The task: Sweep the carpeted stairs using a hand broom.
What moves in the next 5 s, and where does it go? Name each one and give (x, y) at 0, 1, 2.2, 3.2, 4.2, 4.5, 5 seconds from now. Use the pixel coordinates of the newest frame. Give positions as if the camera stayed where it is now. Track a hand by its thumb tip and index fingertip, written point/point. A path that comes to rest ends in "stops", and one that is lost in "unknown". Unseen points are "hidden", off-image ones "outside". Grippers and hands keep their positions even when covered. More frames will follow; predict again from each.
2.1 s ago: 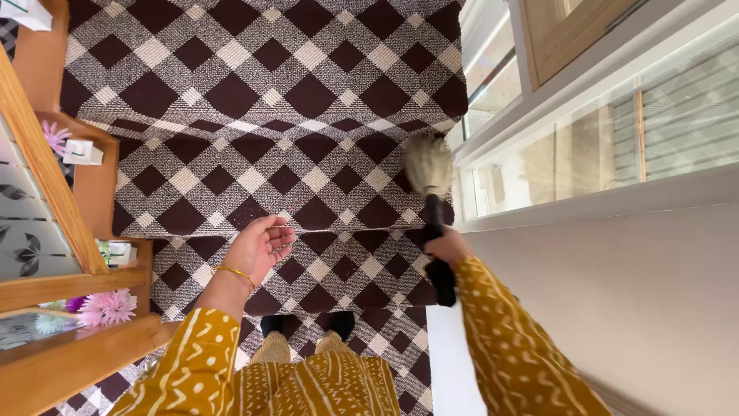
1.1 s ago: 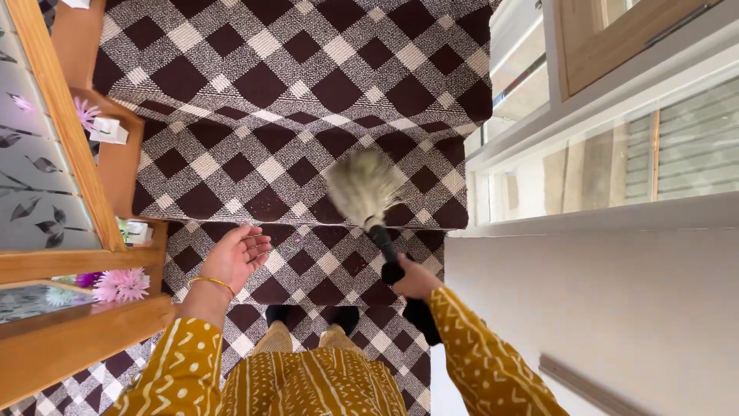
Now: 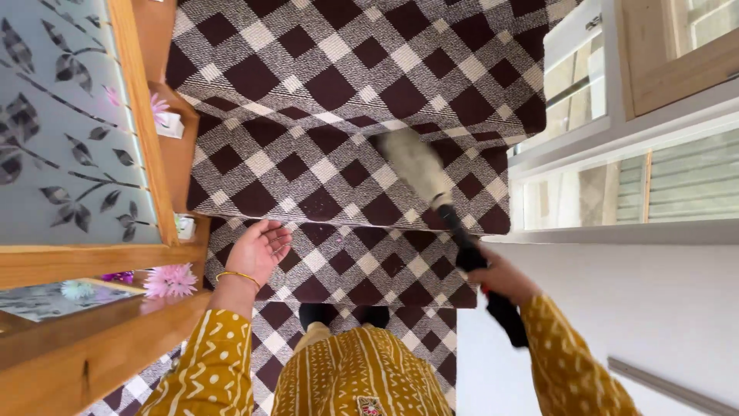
straw hand broom with black handle: (445, 210) (390, 225) (264, 236) (286, 251) (234, 254) (277, 270) (294, 244)
left hand: (264, 223)/(275, 226) (214, 232)/(228, 234) (269, 291)/(268, 287) (251, 318)/(254, 310) (230, 313)/(229, 309) (237, 334)/(241, 328) (280, 297)/(279, 292)
right hand: (471, 279)/(470, 240) (402, 278)/(404, 249) (353, 294)/(345, 288) (351, 283)/(341, 277) (339, 284)/(329, 279) (344, 284)/(335, 277) (369, 300)/(358, 290)

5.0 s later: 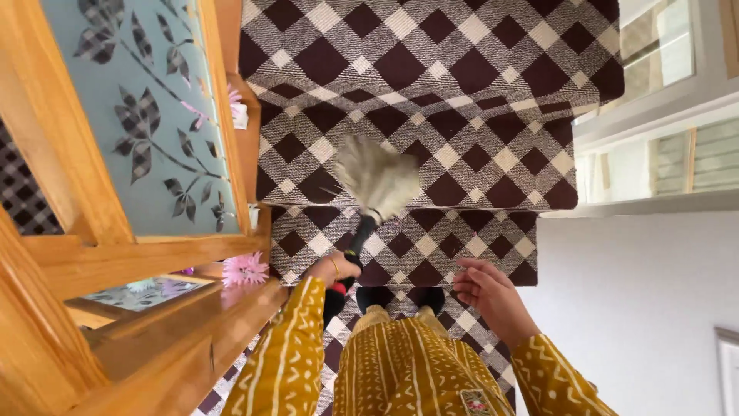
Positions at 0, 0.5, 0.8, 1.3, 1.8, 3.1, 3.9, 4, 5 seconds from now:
straw hand broom with black handle: (367, 222) (323, 179) (406, 235) (360, 168) (456, 234) (490, 159) (513, 193) (527, 202) (536, 162)
left hand: (359, 274)/(355, 270) (337, 236)/(333, 233) (378, 278)/(377, 274) (369, 227)/(361, 224) (411, 275)/(412, 267) (481, 216)/(473, 214) (490, 228)/(483, 228) (494, 237)/(487, 236) (517, 200)/(509, 198)
right hand: (473, 271)/(458, 262) (482, 269)/(468, 261) (488, 281)/(475, 273) (500, 281)/(486, 272) (511, 294)/(498, 285) (593, 287)/(578, 279) (594, 291)/(577, 282) (592, 293)/(575, 284) (589, 297)/(574, 289)

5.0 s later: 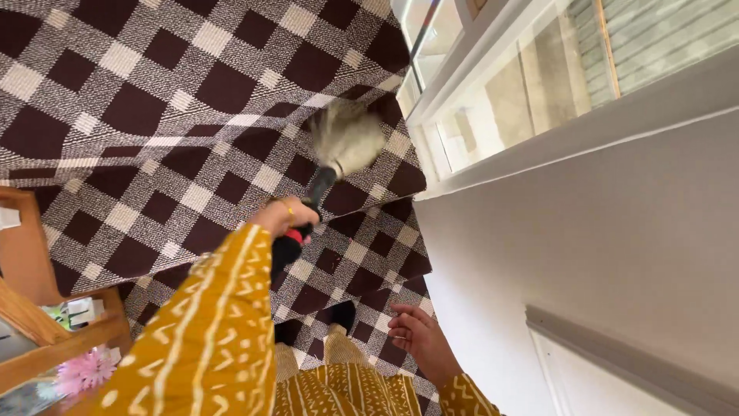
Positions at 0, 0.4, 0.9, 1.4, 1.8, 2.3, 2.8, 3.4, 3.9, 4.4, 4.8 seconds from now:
straw hand broom with black handle: (327, 176) (343, 222) (378, 249) (359, 228) (413, 210) (329, 252) (360, 207) (380, 184) (278, 225) (251, 237) (366, 177)
left hand: (316, 225)/(313, 224) (292, 281)/(290, 269) (351, 292)/(346, 294) (355, 284)/(365, 301) (273, 252)/(290, 255) (240, 260)/(254, 262) (210, 264)/(225, 263) (201, 262)/(214, 259) (175, 279)/(189, 276) (101, 295)/(118, 294) (30, 263)/(53, 260)
right hand: (404, 317)/(393, 309) (407, 309)/(395, 301) (404, 310)/(390, 325) (349, 303)/(354, 292) (399, 296)/(419, 259) (396, 334)/(387, 287) (369, 268)/(372, 245) (397, 240)/(394, 227) (336, 298)/(329, 258) (298, 300)/(302, 264) (382, 238)/(383, 222)

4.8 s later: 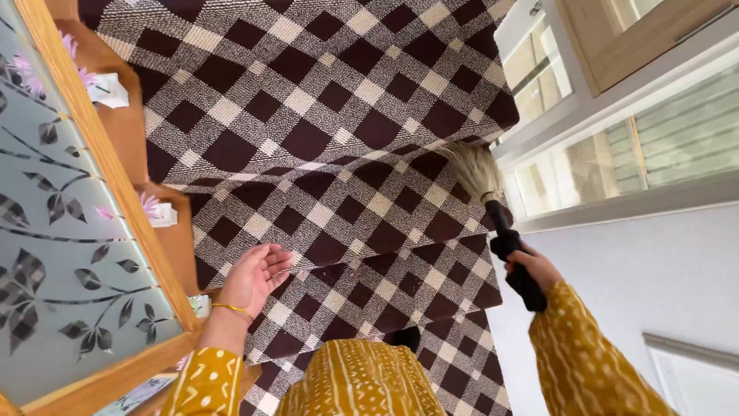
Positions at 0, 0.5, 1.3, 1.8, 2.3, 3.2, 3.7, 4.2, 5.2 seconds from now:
straw hand broom with black handle: (492, 207) (432, 239) (412, 259) (363, 320) (410, 286) (333, 331) (256, 278) (276, 299) (247, 260)
left hand: (264, 248)/(275, 247) (265, 256)/(274, 256) (262, 269)/(271, 270) (248, 292)/(259, 294) (229, 305)/(243, 305) (240, 306)/(249, 308) (297, 335)/(292, 326) (273, 361)/(276, 356) (272, 301)/(266, 297)
right hand: (507, 258)/(501, 246) (489, 312)/(477, 274) (459, 335)/(451, 294) (413, 380)/(409, 346) (428, 331)/(429, 327) (379, 374)/(372, 359) (303, 377)/(296, 361) (341, 381)/(331, 370) (368, 373)/(358, 364)

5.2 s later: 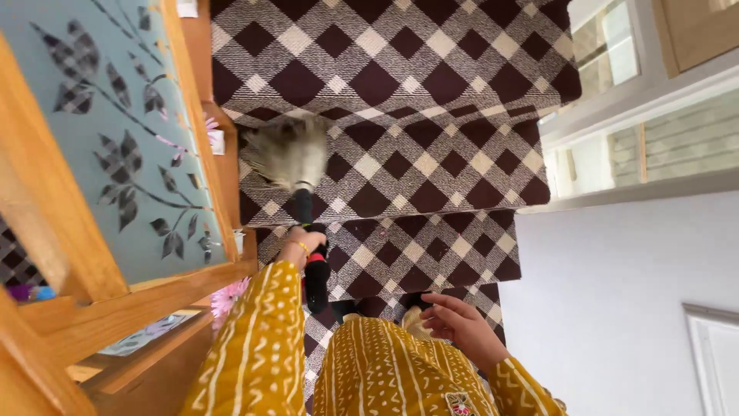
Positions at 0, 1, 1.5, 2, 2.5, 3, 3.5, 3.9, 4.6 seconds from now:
straw hand broom with black handle: (303, 196) (371, 229) (311, 197) (296, 189) (412, 247) (407, 249) (366, 211) (380, 260) (358, 223)
left hand: (324, 239)/(316, 236) (341, 278)/(340, 266) (319, 239)/(307, 232) (304, 251)/(299, 232) (373, 297)/(372, 279) (381, 296)/(382, 285) (360, 267)/(351, 249) (342, 321)/(342, 297) (374, 287)/(357, 276)
right hand: (440, 305)/(425, 298) (471, 325)/(457, 317) (466, 323)/(451, 315) (462, 319)/(446, 311) (465, 323)/(451, 315) (475, 338)/(461, 327) (480, 332)/(466, 322) (492, 303)/(476, 295) (428, 211)/(427, 212)

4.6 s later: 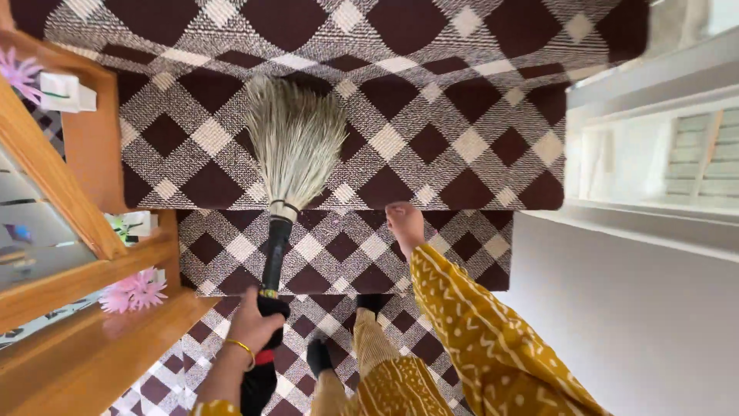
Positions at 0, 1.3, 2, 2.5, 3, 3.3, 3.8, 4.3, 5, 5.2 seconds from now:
straw hand broom with black handle: (281, 223) (297, 219) (301, 328) (308, 268) (285, 125) stops
pink artificial flowers in white pot: (134, 291) (134, 291) (134, 291) (134, 291) (134, 291) (134, 291) (134, 291) (166, 289) (119, 287) (51, 295)
left hand: (281, 317)/(264, 298) (303, 321)/(299, 304) outside outside (190, 371)/(200, 366) (223, 320)/(230, 318) (210, 258)/(216, 256) (195, 273)/(196, 268) (203, 277)/(189, 268) (203, 267)/(191, 257)
right hand: (385, 209)/(384, 209) (412, 276)/(408, 265) outside (342, 390)/(356, 361) (355, 212)/(366, 192) (293, 202)/(296, 179) (269, 183)/(260, 155) (268, 184)/(257, 158) (254, 185)/(247, 160) (188, 269)/(189, 230)

